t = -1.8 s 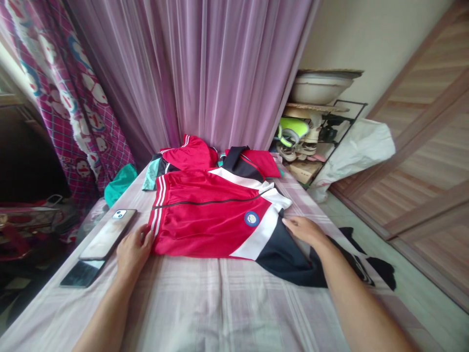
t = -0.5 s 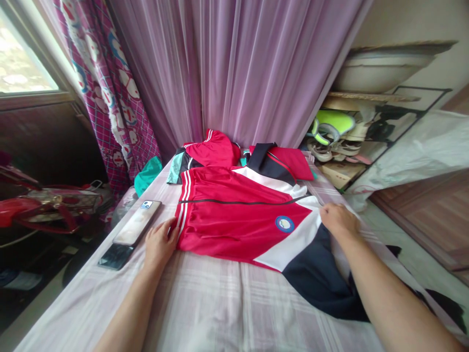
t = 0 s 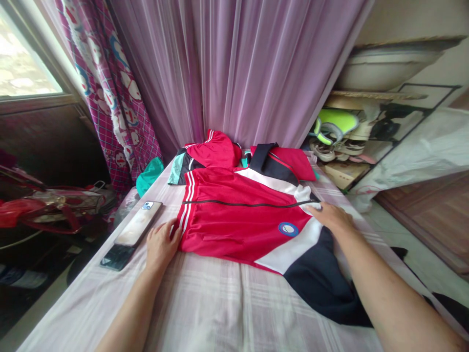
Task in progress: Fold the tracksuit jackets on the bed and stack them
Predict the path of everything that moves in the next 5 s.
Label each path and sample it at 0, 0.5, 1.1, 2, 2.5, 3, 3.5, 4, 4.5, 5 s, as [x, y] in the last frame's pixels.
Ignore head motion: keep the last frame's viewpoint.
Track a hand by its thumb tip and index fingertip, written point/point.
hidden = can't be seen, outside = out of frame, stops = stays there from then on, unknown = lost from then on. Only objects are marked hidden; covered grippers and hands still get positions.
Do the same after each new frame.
red, white and navy tracksuit jacket with blue badge: [255, 218] [254, 217] [247, 218] [245, 212] [246, 215] [244, 217] [243, 214] [250, 213] stops
right hand: [312, 205]/[319, 208] [313, 202]/[312, 191] [250, 164]/[250, 158] [248, 166]/[248, 161] [234, 177]/[238, 170] [238, 166]/[237, 165] [234, 170]/[234, 165] [277, 202]/[278, 193] [282, 209]/[282, 199] [302, 233]/[297, 222]

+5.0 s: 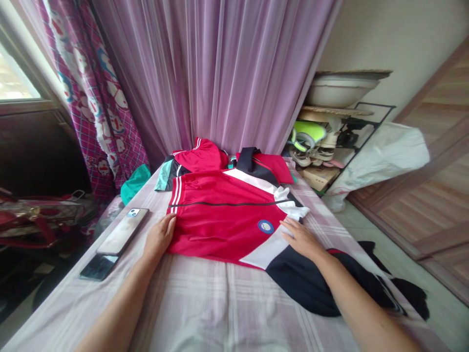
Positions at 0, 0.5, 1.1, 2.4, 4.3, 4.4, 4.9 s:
left hand: [175, 220]/[177, 216] [178, 246]/[176, 235] [178, 249]/[182, 236] [161, 242]/[171, 237] [211, 258]/[215, 241] [212, 260]/[215, 241] [197, 264]/[199, 240]
right hand: [283, 232]/[279, 222] [318, 243]/[312, 241] [249, 259]/[246, 260] [253, 266]/[250, 267] unknown

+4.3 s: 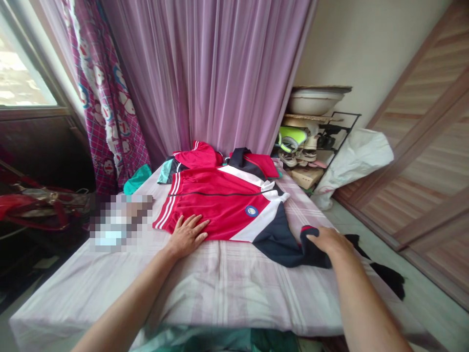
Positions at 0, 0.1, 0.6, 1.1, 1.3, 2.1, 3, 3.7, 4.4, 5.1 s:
left hand: [207, 233]/[210, 221] [207, 234]/[210, 221] [195, 237]/[196, 220] [195, 208]/[195, 204] [198, 214]/[197, 205] [169, 209]/[167, 206] [175, 210]/[171, 204] [176, 212]/[168, 216] [165, 209]/[159, 208] [177, 185]/[172, 187]

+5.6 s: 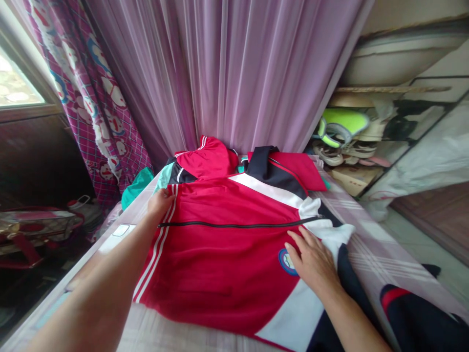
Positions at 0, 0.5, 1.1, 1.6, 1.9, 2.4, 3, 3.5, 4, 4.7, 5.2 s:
red, white and navy tracksuit jacket with blue badge: [250, 241] [247, 242] [244, 241] [252, 240] [250, 237] [249, 241] [253, 249] [254, 254] [252, 255] [253, 253] [253, 258]
left hand: [176, 196]/[172, 194] [192, 217]/[190, 208] [200, 222]/[200, 211] [198, 220]/[198, 209] [198, 219]/[198, 208] [206, 235]/[209, 225] [162, 274]/[166, 260] [197, 318]/[200, 291] [158, 302]/[162, 290] [157, 301]/[166, 285] [152, 312]/[162, 302]
right hand: [289, 243]/[288, 232] [258, 196]/[256, 188] [243, 179]/[244, 172] [289, 227]/[288, 213] [281, 233]/[280, 216] [292, 256]/[288, 235] [267, 314]/[261, 305] [262, 322]/[261, 329] [264, 316]/[263, 322] [264, 304]/[260, 306] [255, 301]/[260, 313]

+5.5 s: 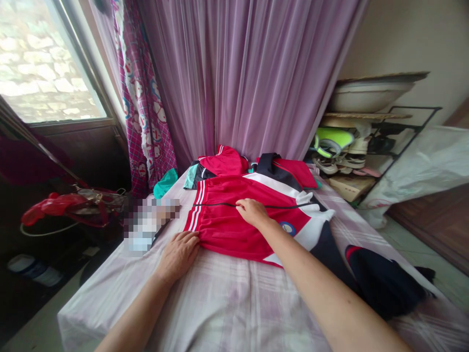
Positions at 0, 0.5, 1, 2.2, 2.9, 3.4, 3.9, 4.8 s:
left hand: [198, 244]/[201, 244] [202, 247]/[205, 236] [201, 247]/[206, 232] [201, 244]/[203, 233] [217, 226]/[214, 217] [214, 230]/[214, 223] [212, 235]/[214, 228] [211, 236]/[214, 229]
right hand: [238, 207]/[236, 205] [228, 199]/[227, 200] [223, 192]/[224, 193] [220, 215]/[220, 204] [261, 233]/[262, 221] [277, 236]/[277, 225] [282, 236]/[278, 229] [289, 236]/[284, 230]

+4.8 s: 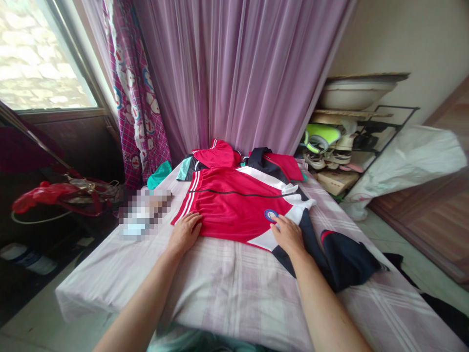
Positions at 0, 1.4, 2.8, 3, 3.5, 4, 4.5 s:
left hand: [202, 223]/[205, 218] [201, 223]/[204, 217] [207, 227]/[211, 222] [214, 235]/[217, 230] [211, 233]/[211, 230] stops
right hand: [274, 224]/[270, 218] [280, 222]/[283, 213] [251, 228]/[250, 218] [243, 237]/[242, 234] [243, 240]/[241, 239] [244, 240]/[243, 241] [245, 241]/[245, 245]

